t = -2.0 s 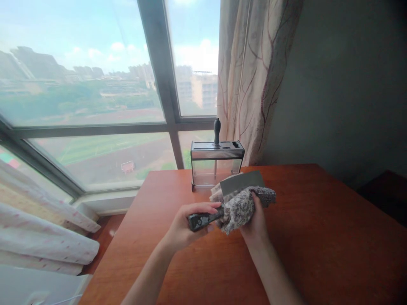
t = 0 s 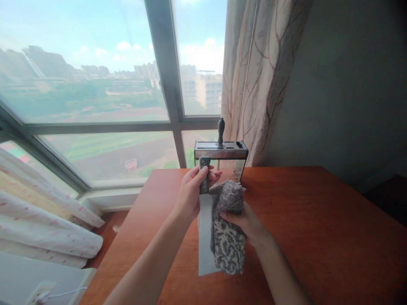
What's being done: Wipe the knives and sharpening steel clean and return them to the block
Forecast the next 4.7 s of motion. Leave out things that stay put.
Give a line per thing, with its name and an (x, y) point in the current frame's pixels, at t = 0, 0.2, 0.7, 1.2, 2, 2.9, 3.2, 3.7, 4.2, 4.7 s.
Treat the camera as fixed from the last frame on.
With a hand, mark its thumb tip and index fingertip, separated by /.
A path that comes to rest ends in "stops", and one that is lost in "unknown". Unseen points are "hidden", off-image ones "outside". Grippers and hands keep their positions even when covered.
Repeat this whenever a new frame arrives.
cleaver with black handle: (206, 219) (205, 212) (209, 221) (212, 210) (207, 200) (240, 214) (241, 217) (235, 207) (221, 207) (226, 192)
gray and cream folded towel: (230, 227) (229, 234) (231, 229) (233, 220) (225, 209) (221, 214) (219, 222) (215, 216) (198, 200) (208, 213)
left hand: (208, 167)/(211, 168) (199, 162)/(202, 163) (209, 170)/(213, 169) (219, 210)/(224, 195) (224, 212)/(222, 199) (221, 208)/(218, 191) (229, 218)/(228, 194) (220, 206)/(219, 196) (200, 190)/(204, 187) (210, 203)/(210, 195)
right hand: (222, 215)/(219, 200) (219, 223)/(217, 205) (222, 215)/(219, 201) (227, 206)/(227, 198) (227, 199)/(234, 187) (229, 196)/(224, 198) (225, 200)/(220, 202) (240, 187)/(234, 199) (225, 209)/(226, 220) (232, 198)/(230, 209)

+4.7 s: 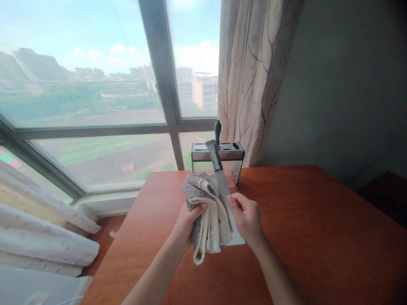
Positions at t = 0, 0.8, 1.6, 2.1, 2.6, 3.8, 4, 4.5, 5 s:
cleaver with black handle: (223, 193) (222, 198) (230, 192) (224, 189) (225, 190) (219, 200) (226, 190) (240, 210) (238, 221)
gray and cream folded towel: (206, 215) (200, 212) (216, 227) (210, 220) (195, 207) (200, 212) (212, 221) (216, 239) (206, 219)
left hand: (208, 204)/(208, 196) (202, 202)/(202, 197) (219, 217)/(215, 199) (213, 213)/(208, 196) (193, 198)/(195, 195) (202, 205)/(204, 198) (214, 214)/(211, 199) (222, 232)/(219, 206) (202, 208)/(206, 202)
right hand: (229, 199)/(228, 210) (229, 204)/(230, 214) (238, 196)/(238, 207) (229, 204)/(226, 204) (235, 203)/(231, 199) (223, 211)/(220, 211) (227, 205)/(225, 202) (252, 163)/(237, 160) (237, 167)/(232, 165)

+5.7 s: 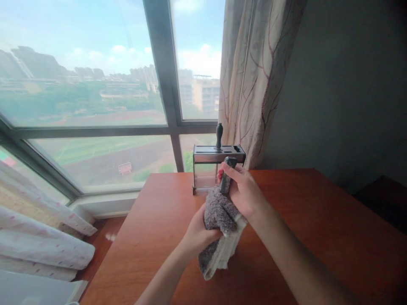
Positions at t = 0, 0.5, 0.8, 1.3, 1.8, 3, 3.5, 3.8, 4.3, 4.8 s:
cleaver with black handle: (224, 197) (241, 220) (242, 216) (235, 198) (239, 205) (209, 192) (194, 184) (196, 185) (207, 198) (211, 207)
gray and cream folded towel: (220, 230) (223, 241) (222, 240) (215, 240) (219, 229) (202, 217) (194, 209) (198, 214) (190, 207) (172, 203)
left hand: (229, 234)/(223, 204) (230, 237)/(227, 209) (229, 231)/(227, 212) (226, 240)/(226, 220) (226, 219)/(225, 202) (199, 202)/(202, 196) (185, 194)/(192, 192) (187, 199)/(196, 196) (179, 193)/(186, 189) (159, 191)/(163, 183)
right hand: (226, 165)/(226, 166) (215, 169)/(216, 168) (218, 162)/(220, 166) (233, 143)/(235, 147) (216, 156)/(217, 161) (226, 165)/(217, 172) (226, 220)/(223, 232) (225, 212)/(221, 224) (224, 221)/(222, 230) (238, 218)/(234, 225)

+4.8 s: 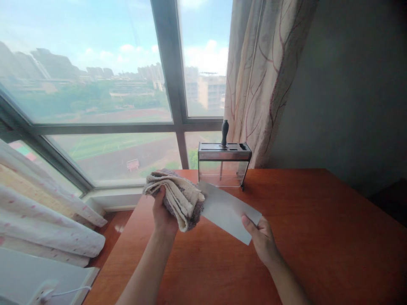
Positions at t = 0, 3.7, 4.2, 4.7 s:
cleaver with black handle: (215, 204) (220, 235) (215, 226) (213, 227)
gray and cream folded towel: (177, 199) hidden (202, 207) (198, 202)
right hand: (242, 216)/(238, 223) (240, 257)/(228, 243) (235, 249)/(222, 235) (240, 254)/(224, 246)

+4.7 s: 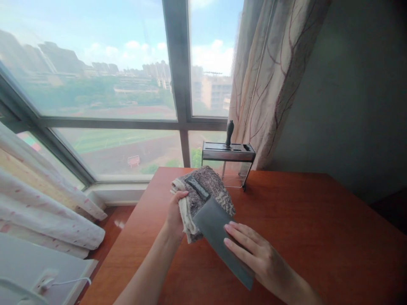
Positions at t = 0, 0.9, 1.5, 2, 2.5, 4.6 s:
cleaver with black handle: (215, 225) (220, 230) (240, 217) (235, 211) (234, 217) (244, 212)
gray and cream folded towel: (201, 200) (198, 199) (198, 201) (196, 201) (199, 204) (191, 191)
left hand: (190, 194)/(201, 187) (187, 193)/(196, 183) (189, 194)/(200, 185) (188, 197)/(196, 185) (191, 203)/(201, 193) (203, 201)/(192, 191)
right hand: (241, 253)/(226, 244) (249, 259)/(231, 252) (270, 243)/(262, 233) (264, 230)/(264, 228) (261, 235)/(266, 233) (273, 228)/(277, 224)

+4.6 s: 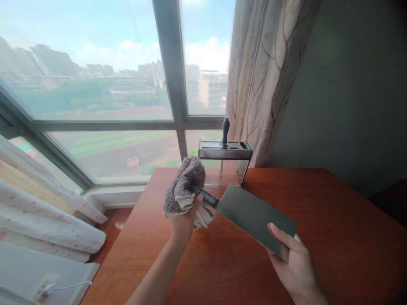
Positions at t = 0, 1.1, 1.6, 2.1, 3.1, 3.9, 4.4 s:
cleaver with black handle: (242, 210) hidden (244, 222) (261, 201) (230, 220) (239, 215) (229, 218)
gray and cream folded towel: (187, 191) (191, 211) (199, 218) (201, 204) (198, 206) (201, 203) (192, 201)
left hand: (200, 201)/(189, 192) (181, 196)/(195, 193) (198, 195)/(201, 206) (193, 193)/(199, 187) (200, 200)/(208, 190) (203, 198)/(206, 191) (189, 197)/(200, 188)

